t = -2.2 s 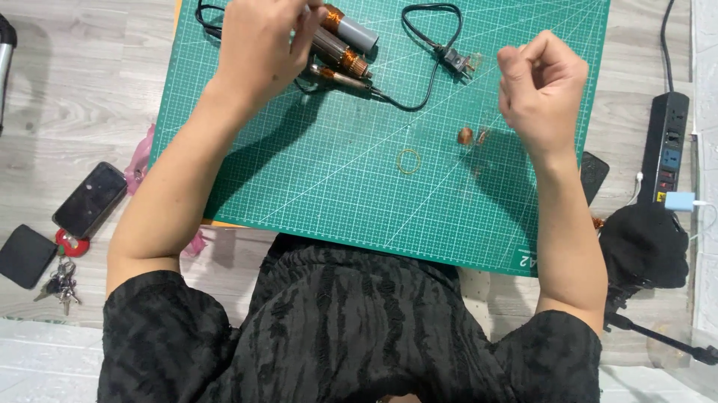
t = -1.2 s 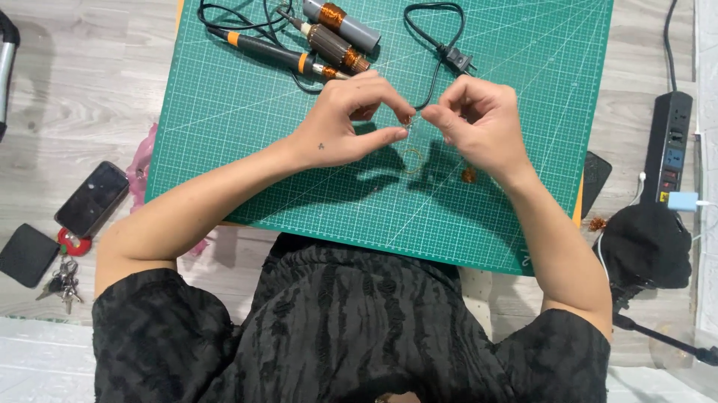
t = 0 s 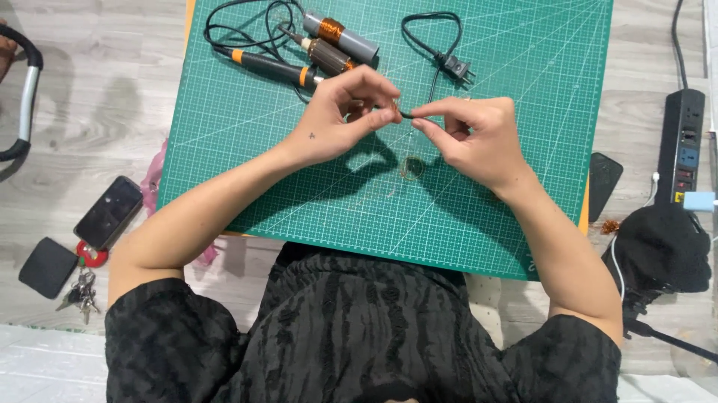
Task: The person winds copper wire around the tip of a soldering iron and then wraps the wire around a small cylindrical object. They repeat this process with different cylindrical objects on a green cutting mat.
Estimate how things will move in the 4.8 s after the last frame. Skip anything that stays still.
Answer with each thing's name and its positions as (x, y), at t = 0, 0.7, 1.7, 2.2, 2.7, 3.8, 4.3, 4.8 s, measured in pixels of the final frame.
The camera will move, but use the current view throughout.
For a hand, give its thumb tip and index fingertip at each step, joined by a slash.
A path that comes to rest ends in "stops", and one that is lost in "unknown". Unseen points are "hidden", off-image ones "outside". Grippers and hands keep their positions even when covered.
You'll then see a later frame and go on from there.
thin copper wire: (397, 112) (402, 116) (405, 125) (403, 122) (393, 95) (399, 101) (396, 111) (388, 107)
left hand: (394, 119)/(398, 95) (397, 125)/(406, 108) (399, 125)/(404, 123) (395, 122)/(398, 126) (384, 96)/(390, 100) (388, 105)/(392, 107) (391, 104)/(395, 109) (389, 106)/(389, 103)
right hand: (419, 122)/(417, 114) (419, 106)/(415, 100) (413, 122)/(410, 123) (409, 129)/(408, 104) (430, 132)/(424, 120) (389, 136)/(401, 126) (403, 130)/(390, 132) (399, 139)/(382, 131)

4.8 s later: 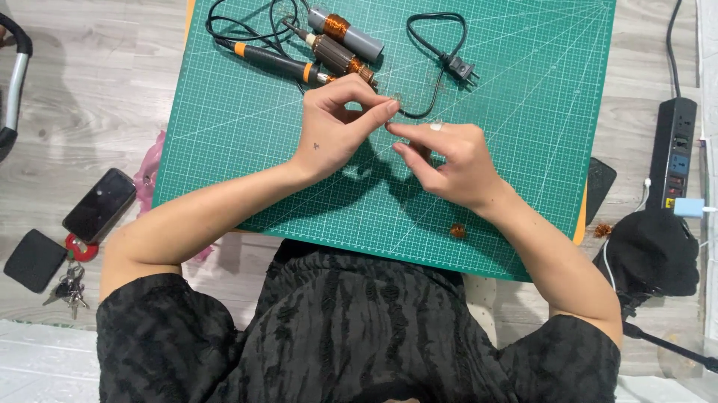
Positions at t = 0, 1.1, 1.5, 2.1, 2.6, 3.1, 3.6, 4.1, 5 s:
thin copper wire: (394, 104) (413, 114) (414, 120) (419, 131) (413, 124) (417, 114) (422, 110) (411, 118) (430, 98)
left hand: (395, 103)/(395, 100) (402, 120)/(407, 104) (407, 131)/(404, 128) (403, 132)/(406, 132) (398, 119)/(399, 122) (393, 109)/(400, 109) (393, 103)/(406, 102) (400, 121)/(410, 112) (396, 123)/(399, 121)
right hand: (405, 138)/(388, 129) (443, 118)/(430, 109) (440, 115)/(431, 109) (428, 117)/(429, 112) (426, 136)/(424, 133) (424, 143)/(417, 141) (435, 129)/(436, 123) (414, 133)/(420, 117) (439, 108)/(442, 98)

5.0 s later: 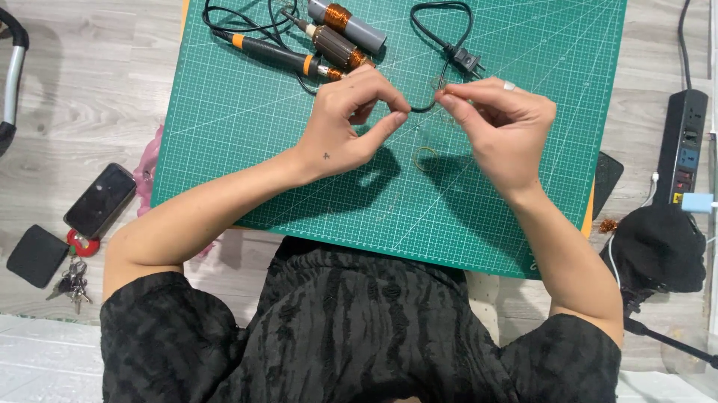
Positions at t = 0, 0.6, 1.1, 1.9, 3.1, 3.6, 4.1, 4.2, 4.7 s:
thin copper wire: (435, 90) (567, 13) (464, 63) (453, 62) (378, 60) (313, 22) (361, 57) (371, 64) (418, 97)
small copper-wound ring coil: hidden (515, 129) hidden hidden (542, 118) (544, 119) (549, 126) (553, 133) (542, 118)
left hand: (400, 117)/(403, 115) (392, 119)/(387, 122) (412, 144)/(423, 112) (420, 139)/(412, 138) (361, 78)/(367, 74) (290, 7)/(292, 2) outside outside (352, 46)/(362, 31)
right hand: (445, 101)/(449, 91) (572, 28)/(577, 16) (468, 85)/(470, 74) (456, 72)/(463, 60) (569, 29)/(559, 20) (653, 32)/(638, 11) (637, 44)/(623, 25) (626, 47)/(622, 29) (427, 112)/(421, 92)

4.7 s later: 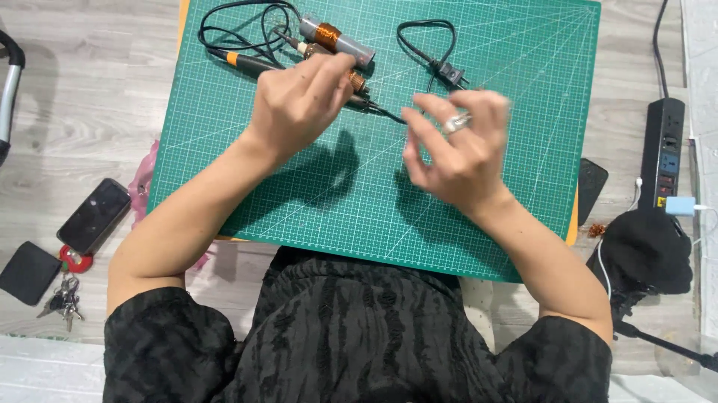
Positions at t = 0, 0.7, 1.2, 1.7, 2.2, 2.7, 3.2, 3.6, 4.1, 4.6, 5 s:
thin copper wire: (404, 112) (394, 103) (412, 116) (410, 120) (409, 122) (405, 121) (405, 121) (409, 131) (402, 130) (409, 131) (407, 144)
small copper-wound ring coil: (521, 132) (496, 108) stops
left hand: (341, 66)/(350, 52) (371, 107)/(381, 108) (383, 136)/(382, 139) (381, 126)/(384, 127) (390, 134)/(403, 124) (387, 124)/(387, 122) (373, 96)/(376, 95) (374, 104)/(373, 100) (390, 119)/(394, 122) (394, 130)/(396, 127) (386, 121)/(382, 115)
right hand: (413, 125)/(407, 107) (403, 119)/(392, 114) (428, 99)/(432, 74) (424, 114)/(433, 72) (403, 136)/(414, 111) (418, 129)/(419, 122) (417, 129)/(421, 122) (408, 143)/(412, 116) (403, 133)/(408, 108) (405, 141)/(419, 98) (407, 145)/(410, 88)

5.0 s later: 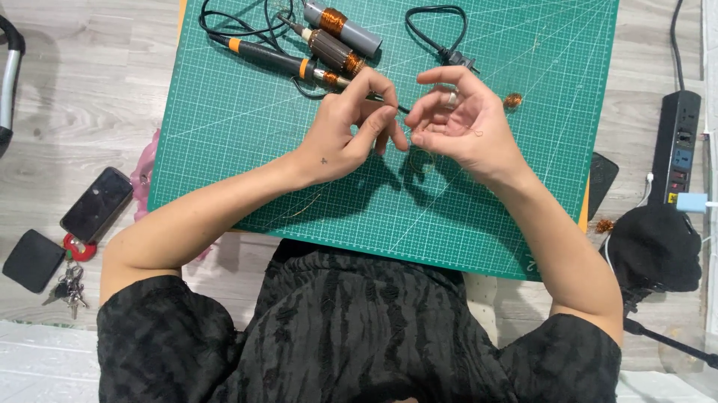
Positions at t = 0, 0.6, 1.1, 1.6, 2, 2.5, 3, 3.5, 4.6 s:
thin copper wire: (415, 137) (409, 125) (407, 119) (405, 123) (414, 117) (411, 114) (408, 115) stops
left hand: (394, 113)/(390, 106) (401, 121)/(404, 114) (403, 120)/(409, 108) (388, 116)/(390, 110) (388, 127)/(401, 109) (396, 125)/(405, 113) (385, 119)/(398, 112) (397, 119)/(398, 117) (396, 123)/(397, 104)
right hand: (415, 137)/(420, 77) (419, 126)/(417, 106) (416, 121)/(413, 111) (413, 133)/(410, 115) (425, 115)/(421, 102) (419, 119)/(419, 102) (417, 121)/(422, 97) (409, 127)/(419, 102) (412, 122)/(413, 118)

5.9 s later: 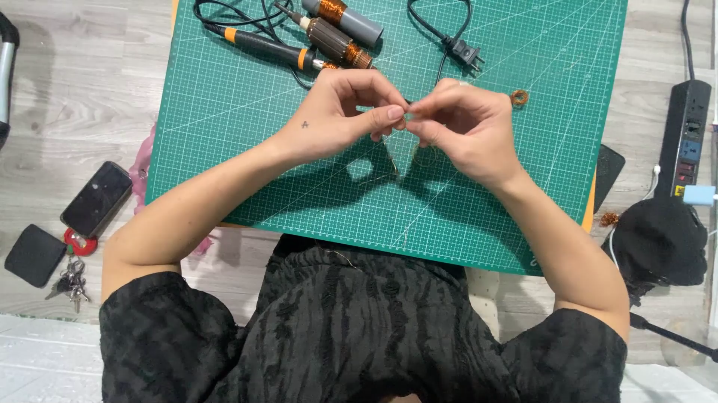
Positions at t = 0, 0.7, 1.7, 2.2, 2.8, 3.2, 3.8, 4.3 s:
left hand: (400, 119)/(403, 115) (400, 115)/(404, 103) (404, 136)/(402, 124) (398, 132)/(402, 116) (399, 121)/(404, 110) (400, 120)/(404, 114) (399, 116)/(398, 113) (400, 125)/(402, 117)
right hand: (414, 127)/(417, 116) (417, 121)/(418, 94) (414, 133)/(411, 116) (423, 122)/(414, 110) (420, 115)/(413, 109) (416, 116)/(421, 95) (412, 116)/(412, 107) (413, 119)/(419, 97)

